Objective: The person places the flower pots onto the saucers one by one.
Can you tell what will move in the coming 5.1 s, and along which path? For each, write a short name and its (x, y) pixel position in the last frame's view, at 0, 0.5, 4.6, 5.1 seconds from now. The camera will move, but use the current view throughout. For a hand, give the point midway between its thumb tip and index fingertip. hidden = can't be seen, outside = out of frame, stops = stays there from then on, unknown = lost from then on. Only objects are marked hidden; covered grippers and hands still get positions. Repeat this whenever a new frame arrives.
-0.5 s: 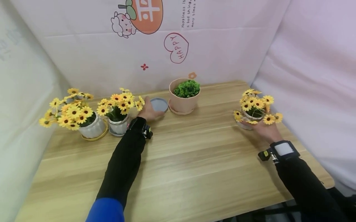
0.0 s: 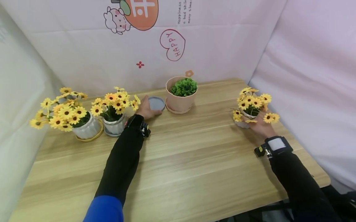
round gray saucer: (155, 104) (156, 105) hidden (161, 140)
white pot of yellow daisies: (249, 115) (249, 115) hidden (204, 127)

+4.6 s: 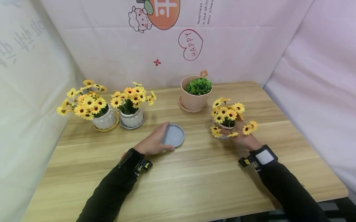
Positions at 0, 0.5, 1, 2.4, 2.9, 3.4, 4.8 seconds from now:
white pot of yellow daisies: hidden (217, 126) (207, 127) (197, 123) (183, 121) hidden (172, 130)

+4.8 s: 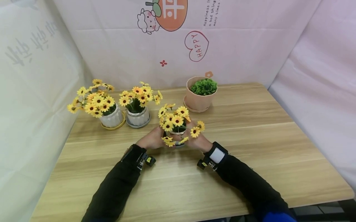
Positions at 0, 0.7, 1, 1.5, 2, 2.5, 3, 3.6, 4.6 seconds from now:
white pot of yellow daisies: (177, 129) (178, 130) (178, 130) (178, 128) (177, 123) (176, 116) (173, 110) (169, 103) (168, 99)
left hand: (174, 140) (175, 137) (178, 136) (178, 132) (176, 126) (177, 121) (174, 115) (168, 112) (167, 108)

